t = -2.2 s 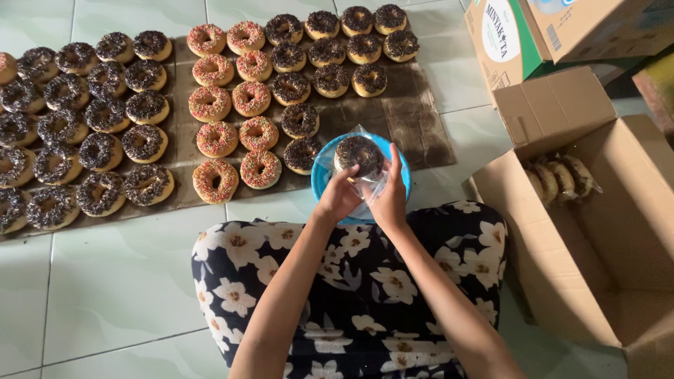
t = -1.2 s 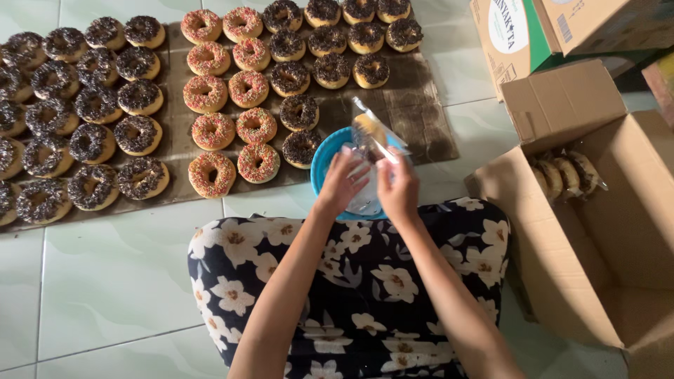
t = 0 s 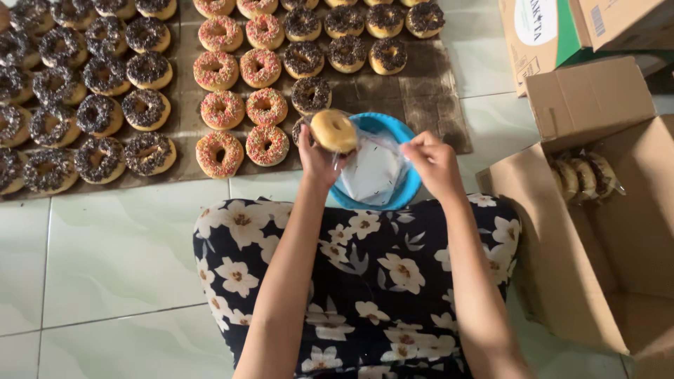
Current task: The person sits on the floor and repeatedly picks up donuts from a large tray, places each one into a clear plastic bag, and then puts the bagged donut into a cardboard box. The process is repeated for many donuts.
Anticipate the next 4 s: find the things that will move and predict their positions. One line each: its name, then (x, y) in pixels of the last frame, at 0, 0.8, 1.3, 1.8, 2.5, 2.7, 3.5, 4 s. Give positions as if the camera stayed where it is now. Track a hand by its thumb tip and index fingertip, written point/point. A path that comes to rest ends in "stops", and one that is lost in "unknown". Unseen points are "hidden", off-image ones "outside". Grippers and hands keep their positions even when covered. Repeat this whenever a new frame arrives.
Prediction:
chocolate sprinkle donut in clear bag: (334, 131) (381, 164) (369, 162) (369, 160) (392, 163) (388, 164) (397, 129) (572, 219)
left hand: (303, 127)/(335, 121) (360, 141)/(368, 141) (342, 132)/(342, 136) (344, 126)/(344, 131) (360, 136)/(351, 133) (379, 152)/(384, 144) (363, 135)/(352, 117) (348, 172)/(342, 158)
right hand: (401, 159)/(410, 170) (406, 141)/(408, 141) (404, 145)/(404, 145) (403, 151)/(397, 141) (419, 138)/(412, 140) (410, 139)/(405, 141) (406, 136)/(404, 123) (580, 222)/(592, 225)

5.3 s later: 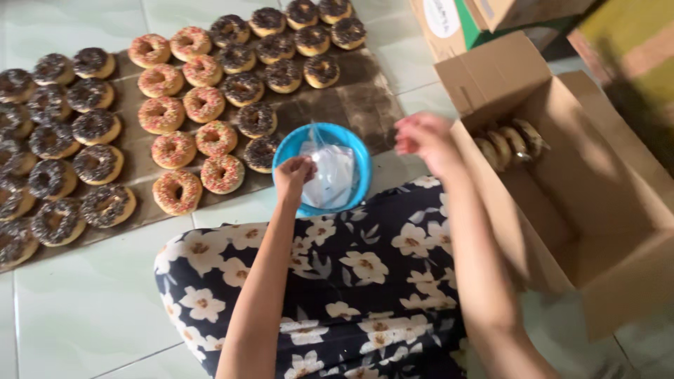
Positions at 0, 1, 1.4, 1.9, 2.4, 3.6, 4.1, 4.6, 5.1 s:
chocolate sprinkle donut: (321, 71) (321, 71) (321, 71) (321, 71) (321, 71) (321, 82) (314, 142) (320, 147) (309, 143)
clear plastic bag: (321, 163) (316, 173) (328, 179) (345, 169) (331, 151) (265, 110) (292, 134) (322, 153) (316, 151)
left hand: (309, 159)/(311, 161) (308, 151)/(317, 159) (335, 168)/(336, 167) (366, 196)/(358, 166) (314, 126)/(325, 121) (210, 118)/(243, 114) (265, 130)/(269, 118) (319, 150)/(321, 133) (311, 150)/(320, 142)
right hand: (407, 127)/(402, 126) (310, 183)/(311, 161) (322, 194)/(323, 183) (316, 184)/(325, 143) (304, 172)/(309, 137) (347, 75)/(331, 80) (317, 155)/(347, 115) (312, 166)/(350, 126) (330, 167)/(355, 131)

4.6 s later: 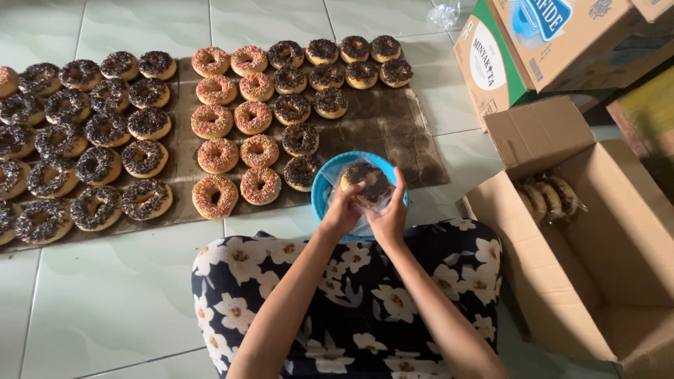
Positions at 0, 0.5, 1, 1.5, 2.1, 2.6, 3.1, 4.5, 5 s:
chocolate sprinkle donut: (365, 183) (353, 177) (352, 174) (343, 180) (341, 176) (331, 174) (338, 177) (370, 209) (358, 207)
clear plastic bag: (363, 187) (356, 184) (353, 177) (344, 185) (340, 183) (331, 180) (337, 185) (370, 200) (359, 200)
left hand: (360, 185)/(363, 168) (351, 183)/(359, 175) (353, 186)/(351, 171) (312, 169)/(348, 167) (306, 168)/(343, 166) (296, 169)/(323, 166) (310, 167)/(340, 168) (353, 181)/(358, 187) (338, 172)/(339, 179)
right hand: (354, 199)/(396, 167) (369, 202)/(399, 171) (386, 190)/(380, 188) (348, 213)/(348, 209) (338, 225)/(341, 217) (342, 221)/(342, 213) (338, 223)/(337, 220) (395, 187)/(399, 186) (388, 193)/(384, 189)

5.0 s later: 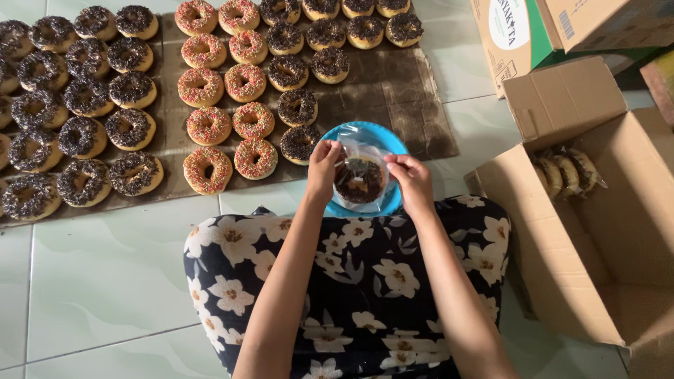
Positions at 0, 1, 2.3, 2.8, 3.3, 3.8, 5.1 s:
chocolate sprinkle donut: (359, 180) (368, 177) (569, 134) hidden hidden hidden hidden
clear plastic bag: (360, 173) (368, 172) (572, 125) hidden hidden hidden hidden
clear plastic bag: hidden hidden hidden hidden hidden (356, 170) (339, 168)
left hand: (337, 142)/(339, 149) (342, 142)/(337, 153) (336, 145)/(339, 143) (312, 205)/(299, 207) (304, 229)/(292, 228) (313, 241)/(301, 239) (327, 154)/(323, 152)
right hand: (391, 166)/(387, 160) (399, 159)/(394, 161) (556, 152)/(580, 136) (542, 211)/(548, 212) (533, 154)/(535, 148) (357, 175)/(358, 177) (326, 182)/(328, 177)

